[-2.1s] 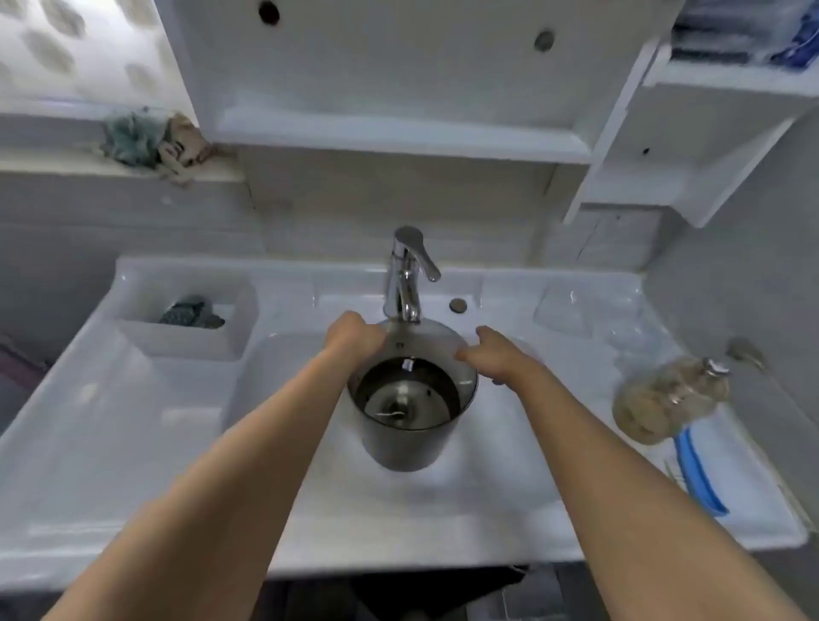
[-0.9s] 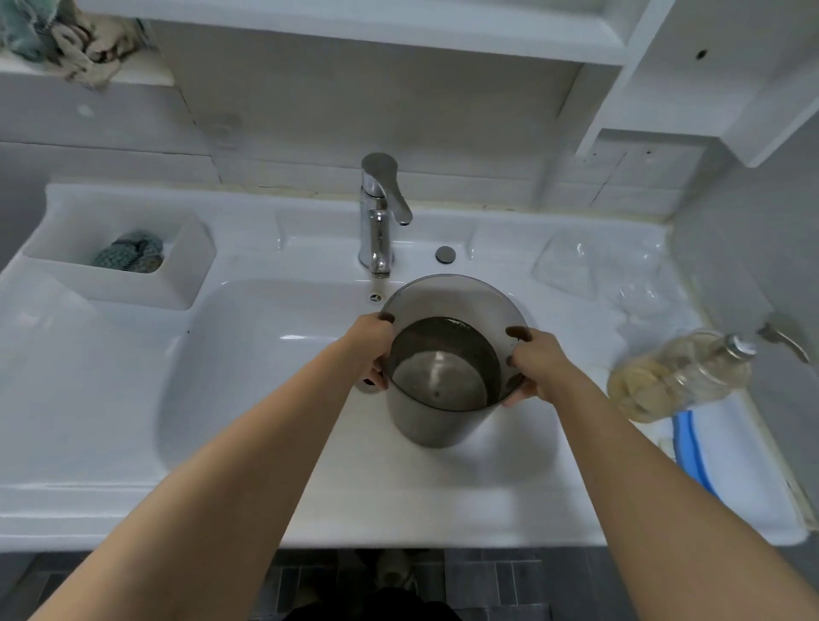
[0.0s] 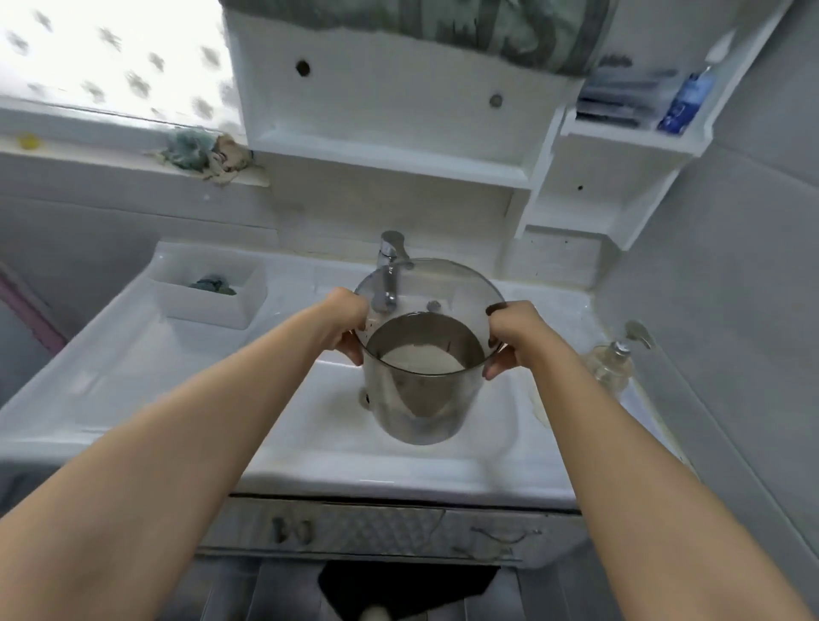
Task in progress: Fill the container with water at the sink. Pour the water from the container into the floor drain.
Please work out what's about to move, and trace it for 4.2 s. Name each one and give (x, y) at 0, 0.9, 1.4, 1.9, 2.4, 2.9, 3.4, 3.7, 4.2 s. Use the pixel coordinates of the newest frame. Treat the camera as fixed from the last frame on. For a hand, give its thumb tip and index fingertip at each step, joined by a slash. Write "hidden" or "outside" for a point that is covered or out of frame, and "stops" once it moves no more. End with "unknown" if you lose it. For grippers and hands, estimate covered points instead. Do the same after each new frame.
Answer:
translucent gray plastic container: (426, 352) outside outside outside outside outside outside outside outside
left hand: (351, 320)/(365, 322) outside unknown
right hand: (492, 348)/(480, 340) outside outside outside outside outside outside outside outside

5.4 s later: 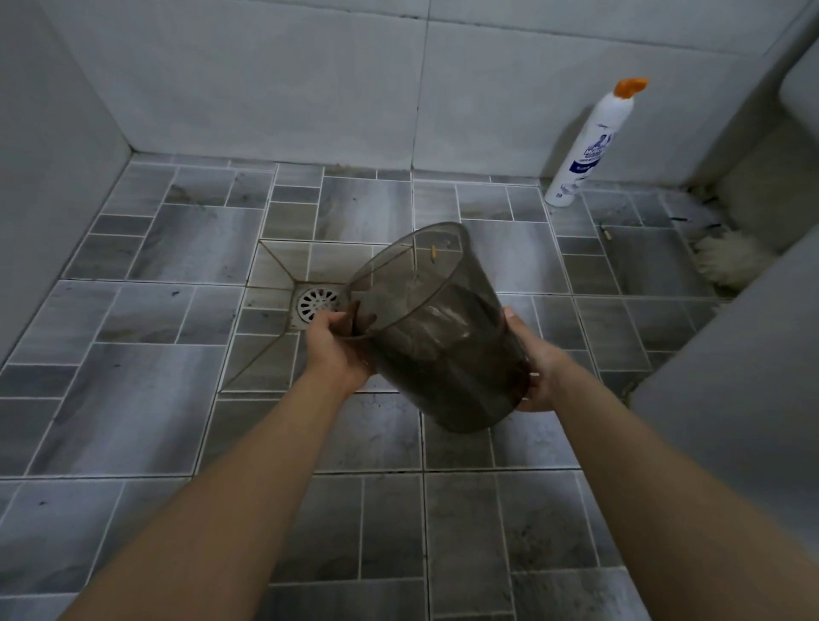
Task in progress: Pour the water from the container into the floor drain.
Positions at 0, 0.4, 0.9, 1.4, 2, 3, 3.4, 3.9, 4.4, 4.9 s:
translucent gray plastic container: (438, 328) (436, 328) (430, 324) (427, 322) (420, 320) (420, 319) (423, 315) (422, 317) (420, 313) (418, 311)
left hand: (346, 313)/(371, 310) (344, 329)/(367, 320) (343, 320)/(367, 309) (339, 318)/(369, 307) (324, 320)/(362, 305) (322, 320)/(363, 305) (329, 317)/(369, 301) (314, 317)/(365, 308) (318, 318)/(363, 308) (320, 321)/(360, 310)
right hand: (500, 311)/(494, 354) (489, 307)/(500, 347) (484, 303)/(499, 339) (478, 301)/(497, 335) (471, 298)/(492, 332) (477, 296)/(500, 326) (480, 287)/(505, 318) (482, 290)/(505, 317) (481, 288)/(502, 311) (480, 287)/(501, 310)

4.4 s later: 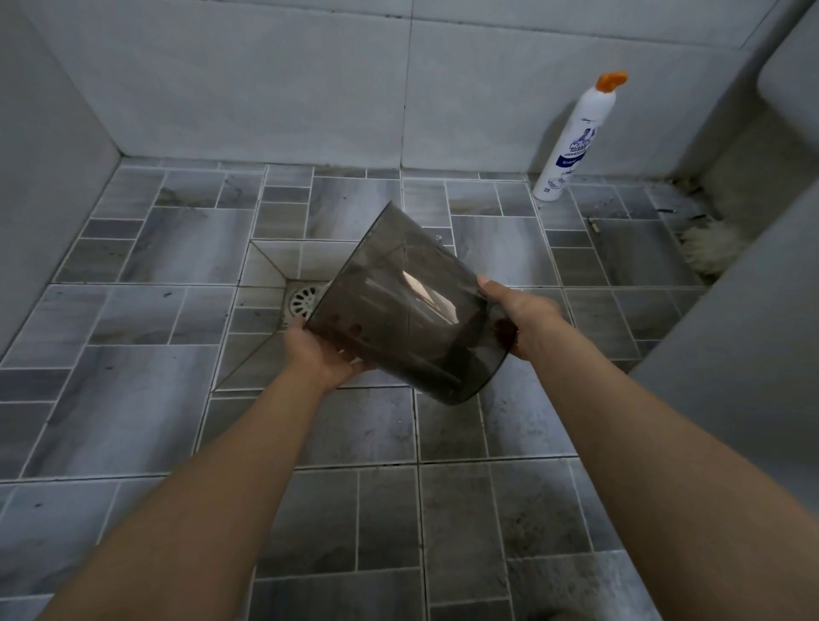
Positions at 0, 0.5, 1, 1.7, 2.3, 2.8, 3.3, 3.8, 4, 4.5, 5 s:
translucent gray plastic container: (409, 306) (408, 304) (406, 304) (405, 303) (405, 300) (403, 299) (401, 297) (402, 294) (404, 293) stops
right hand: (469, 279)/(490, 302) (468, 278)/(490, 301) (464, 275)/(484, 299) (463, 277)/(484, 298) (463, 270)/(485, 294) (458, 268)/(480, 293) (456, 259)/(494, 289) (470, 260)/(506, 282) (477, 259)/(507, 278) (482, 257)/(507, 278) (485, 253)/(508, 276)

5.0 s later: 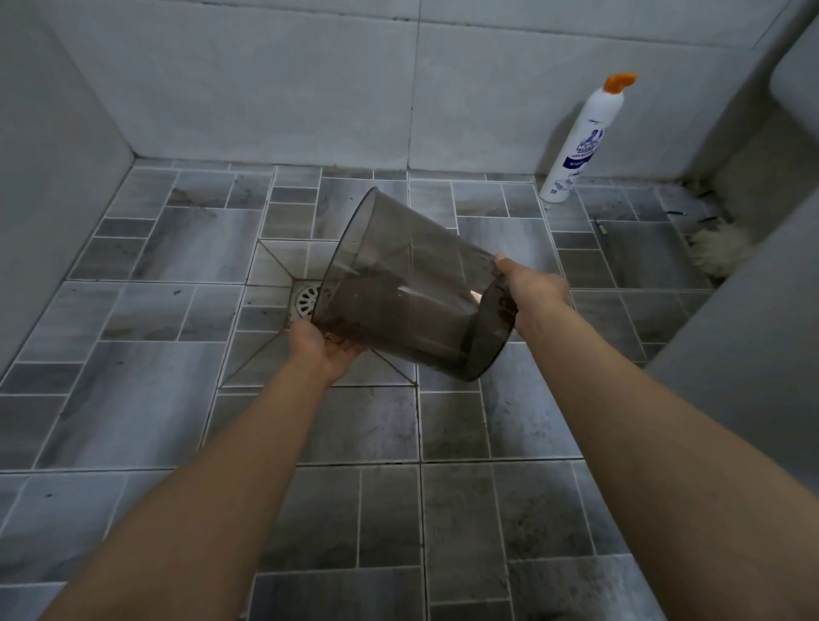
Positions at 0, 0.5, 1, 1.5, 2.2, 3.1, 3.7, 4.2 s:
translucent gray plastic container: (411, 287) (407, 286) (406, 282) (409, 280) (404, 268) (405, 257) (392, 244) (369, 222)
left hand: (324, 319)/(349, 306) (323, 321)/(347, 308) (321, 320)/(347, 308) (327, 325)/(352, 311) (322, 317)/(347, 306) (333, 317)/(361, 306) (337, 314)/(366, 303) (334, 301)/(364, 295)
right hand: (488, 253)/(512, 276) (487, 249)/(512, 274) (491, 245)/(518, 270) (493, 247)/(503, 265) (489, 231)/(491, 246) (483, 198)/(488, 205) (456, 165)/(454, 171) (418, 127)/(429, 117)

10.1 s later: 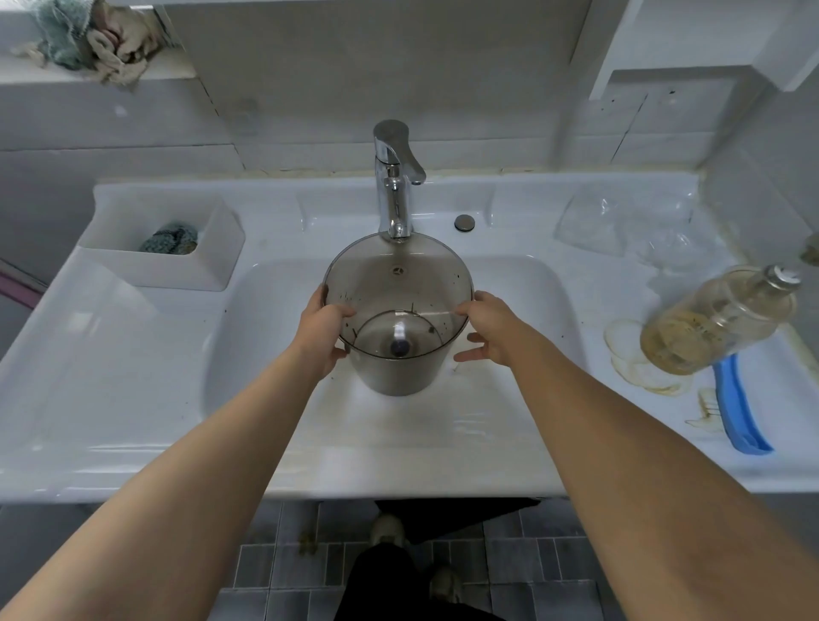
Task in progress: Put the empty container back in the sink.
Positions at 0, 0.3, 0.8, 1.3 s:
left hand: (352, 314)/(332, 281) (349, 309)/(329, 285) (335, 300)/(319, 294) (327, 297)/(318, 293)
right hand: (452, 312)/(465, 297) (448, 305)/(445, 304) (438, 299)/(438, 305) (442, 289)/(445, 297)

